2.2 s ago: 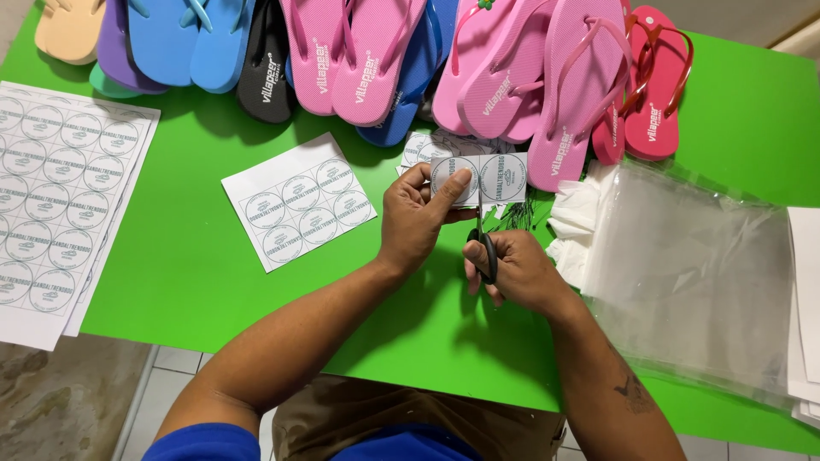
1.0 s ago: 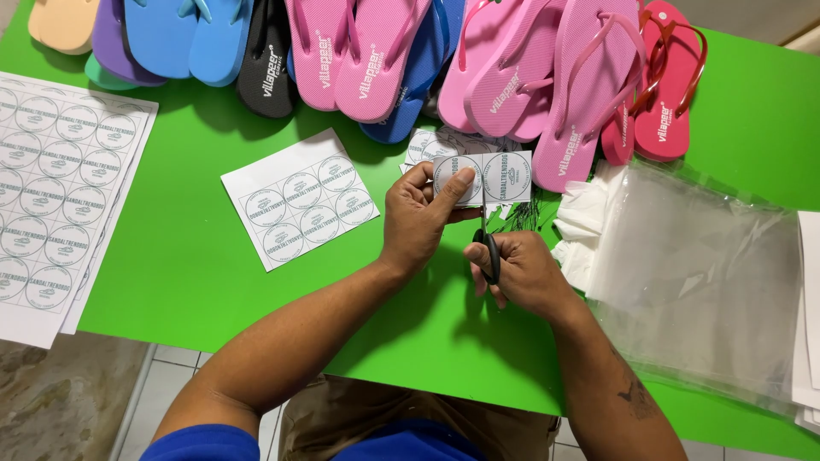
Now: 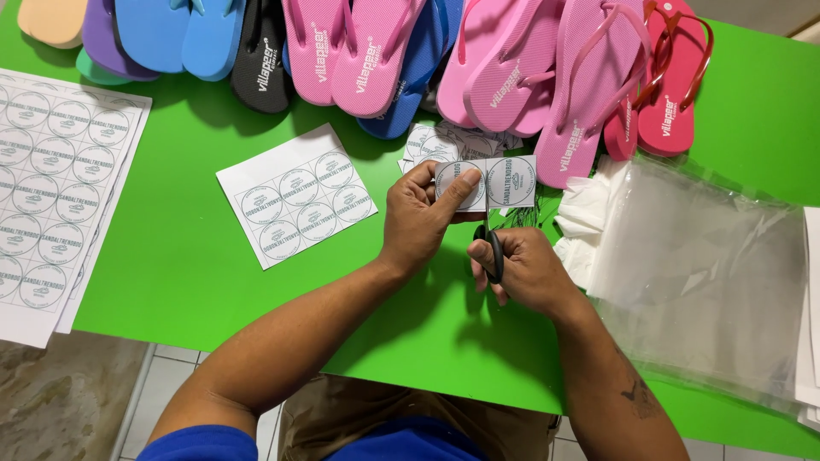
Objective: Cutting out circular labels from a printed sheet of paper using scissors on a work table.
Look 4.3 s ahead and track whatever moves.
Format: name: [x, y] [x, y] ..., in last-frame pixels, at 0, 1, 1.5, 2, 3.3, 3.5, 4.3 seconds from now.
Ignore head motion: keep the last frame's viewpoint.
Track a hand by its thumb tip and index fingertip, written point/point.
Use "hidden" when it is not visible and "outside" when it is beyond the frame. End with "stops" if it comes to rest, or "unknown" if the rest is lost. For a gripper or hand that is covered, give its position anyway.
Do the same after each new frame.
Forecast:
black-handled scissors: [488, 233] [486, 232] [490, 231] [491, 231] [492, 229] [491, 230] [571, 200]
square paper label with round logo: [511, 182] [509, 181] [516, 187] [516, 188] [518, 193] [516, 194] [491, 174]
square paper label with round logo: [460, 186] [459, 185] [463, 189] [464, 189] [466, 193] [464, 194] [443, 195]
left hand: [473, 171]/[464, 182] [474, 166]/[464, 177] [480, 172]/[467, 184] [476, 172]/[466, 184] [480, 176]/[466, 186] [475, 178]/[462, 187] [470, 168]/[454, 156]
right hand: [466, 238]/[476, 276] [464, 240]/[477, 278] [469, 238]/[478, 277] [469, 238]/[479, 278] [469, 236]/[481, 276] [468, 239]/[482, 279] [520, 208]/[524, 196]

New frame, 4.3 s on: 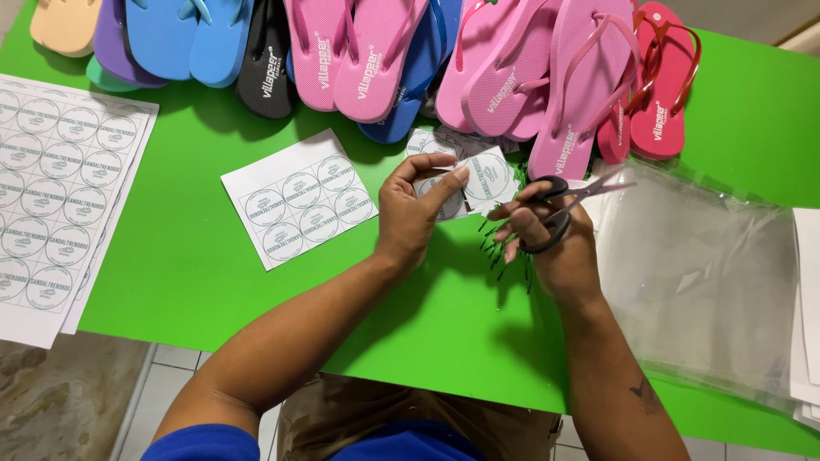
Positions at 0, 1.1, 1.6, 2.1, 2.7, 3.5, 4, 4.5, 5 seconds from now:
black-handled scissors: [566, 200] [572, 193] [495, 228] [495, 230] [496, 230] [495, 228] [494, 227] [492, 227] [485, 232]
square paper label with round logo: [488, 175] [494, 187] [471, 160] [474, 164] [477, 165] [475, 164] [473, 163] [470, 163] [458, 171]
square paper label with round logo: [442, 196] [459, 259] stops
left hand: [468, 169]/[453, 158] [492, 201]/[482, 205] [476, 172]/[464, 184] [480, 175]/[461, 189] [480, 177]/[461, 192] [479, 175]/[461, 190] [476, 175]/[460, 189] [472, 168]/[463, 182] [473, 166]/[466, 176]
right hand: [517, 207]/[521, 197] [527, 191]/[544, 178] [481, 227]/[473, 264] [479, 229]/[472, 266] [478, 227]/[474, 268] [477, 230]/[476, 272] [475, 233]/[480, 275] [471, 234]/[479, 276] [461, 241]/[474, 277]

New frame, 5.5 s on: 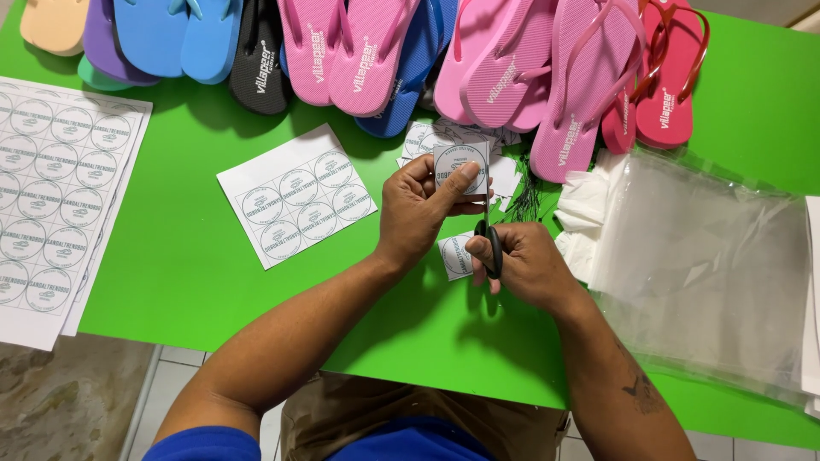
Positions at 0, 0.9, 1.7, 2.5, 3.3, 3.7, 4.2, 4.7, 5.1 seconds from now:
square paper label with round logo: [461, 169] [459, 169] [462, 177] [459, 177] [464, 183] [464, 183] [463, 183] [468, 187] [468, 187]

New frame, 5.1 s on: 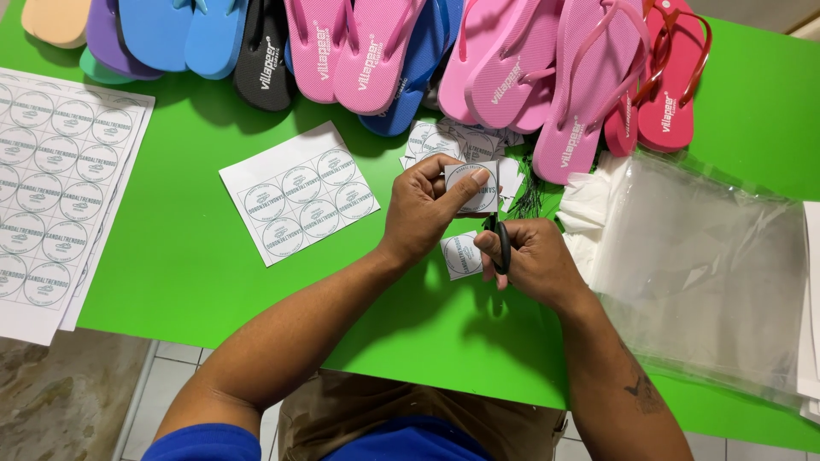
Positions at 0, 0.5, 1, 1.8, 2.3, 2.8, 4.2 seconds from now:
black-handled scissors: [497, 220] [497, 221] [555, 193] [598, 187] stops
square paper label with round logo: [471, 187] [471, 186] [470, 185] [444, 165] stops
square paper label with round logo: [463, 255] [463, 255] [463, 255] [463, 255] [466, 255] [464, 251] [487, 214]
left hand: [473, 175]/[467, 178] [474, 175]/[467, 178] [491, 173]/[481, 177] [461, 161]/[452, 146] [478, 284]/[476, 224] [482, 275]/[485, 237] [497, 211]/[491, 174]
right hand: [475, 231]/[484, 268] [476, 231]/[490, 271] [574, 181]/[502, 209] [615, 187]/[535, 194] [610, 184]/[539, 192] [602, 185]/[536, 193] [550, 178]/[546, 176]

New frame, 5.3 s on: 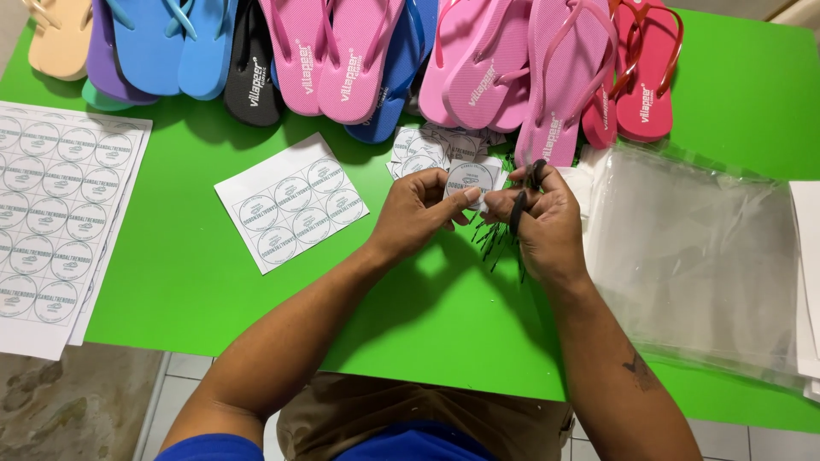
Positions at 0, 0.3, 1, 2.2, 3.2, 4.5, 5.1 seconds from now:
black-handled scissors: [528, 190] [496, 203] [475, 226] stops
square paper label with round logo: [470, 184] [443, 154] [447, 159] [450, 159] [446, 157] [440, 167] [441, 168]
left hand: [476, 194]/[466, 199] [451, 162]/[443, 171] [456, 163]/[442, 178] [457, 165]/[444, 179] [456, 161]/[442, 175] [455, 159]/[446, 169] [455, 160]/[446, 169]
right hand: [486, 195]/[511, 180] [482, 207]/[466, 230] [456, 233]/[458, 272] [459, 228]/[462, 273] [454, 227]/[466, 274] [450, 233]/[462, 274] [450, 234]/[463, 275]

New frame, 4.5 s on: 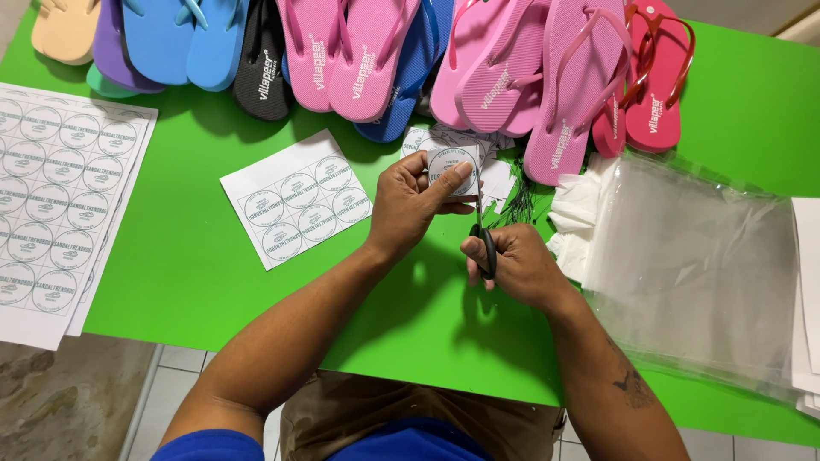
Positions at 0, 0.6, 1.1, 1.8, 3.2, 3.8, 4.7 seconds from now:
square paper label with round logo: [454, 170] [454, 171] [460, 177] [458, 177] [460, 185] [457, 185] [461, 192]
left hand: [469, 163]/[458, 172] [469, 164]/[459, 172] [471, 175]/[463, 180] [469, 174]/[461, 179] [470, 174]/[464, 181] [466, 172]/[460, 175] [471, 180]/[464, 181]

